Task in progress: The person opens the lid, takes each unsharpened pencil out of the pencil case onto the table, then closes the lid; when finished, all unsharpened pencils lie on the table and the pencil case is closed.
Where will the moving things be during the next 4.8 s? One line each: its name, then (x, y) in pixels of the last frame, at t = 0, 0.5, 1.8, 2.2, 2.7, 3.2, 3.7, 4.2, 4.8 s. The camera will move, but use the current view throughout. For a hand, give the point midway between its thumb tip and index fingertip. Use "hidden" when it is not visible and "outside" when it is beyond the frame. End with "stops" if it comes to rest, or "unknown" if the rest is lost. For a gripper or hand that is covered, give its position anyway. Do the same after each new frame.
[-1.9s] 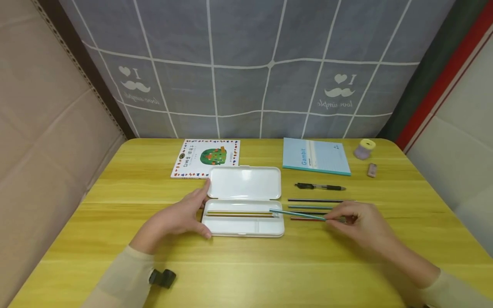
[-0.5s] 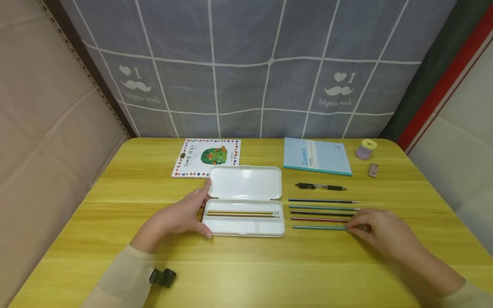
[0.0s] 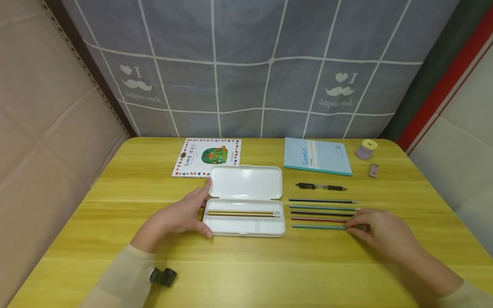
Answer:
yellow striped pencil: (243, 213) (243, 213) (243, 213) (245, 211) (246, 210) (248, 210) (278, 218) (303, 227) (330, 232)
right hand: (348, 233) (339, 222) (262, 214) (262, 215) (262, 215) (269, 213) (298, 219) (324, 231) (352, 238)

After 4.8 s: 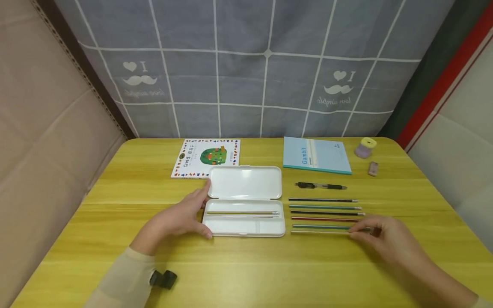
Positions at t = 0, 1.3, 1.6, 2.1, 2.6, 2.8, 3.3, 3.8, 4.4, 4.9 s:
yellow striped pencil: (243, 212) (243, 212) (243, 212) (243, 212) (243, 212) (243, 213) (244, 212) (248, 208) (282, 219) (304, 231)
right hand: (353, 237) (332, 221) (287, 214) (259, 210) (259, 215) (259, 215) (260, 216) (267, 212) (303, 223) (324, 234)

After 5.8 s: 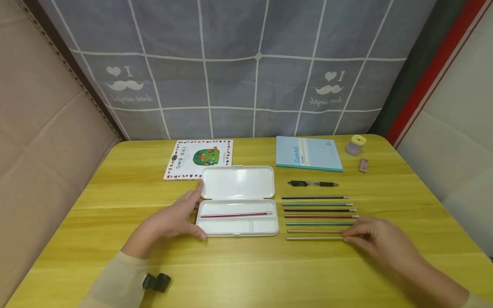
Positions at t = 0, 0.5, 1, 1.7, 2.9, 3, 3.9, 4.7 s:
red striped pencil: (236, 215) (236, 215) (236, 215) (236, 215) (236, 212) (237, 211) (297, 194) (314, 192)
right hand: (346, 242) (346, 243) (332, 230) (265, 211) (258, 216) (260, 215) (320, 194) (334, 190)

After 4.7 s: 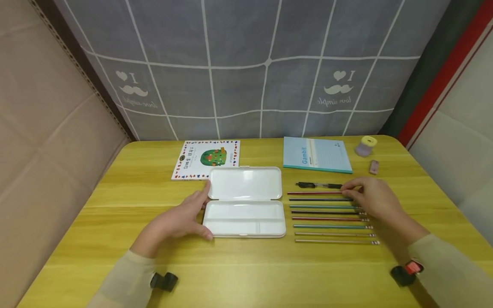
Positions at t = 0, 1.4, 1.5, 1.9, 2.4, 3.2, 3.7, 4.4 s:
white pencil case with hinged lid: (245, 201) (245, 201) (245, 201) (245, 201) (245, 202) (242, 215) stops
right hand: (343, 192) (321, 180) (310, 179) (277, 171) (271, 176) (276, 216) (278, 231) (278, 234)

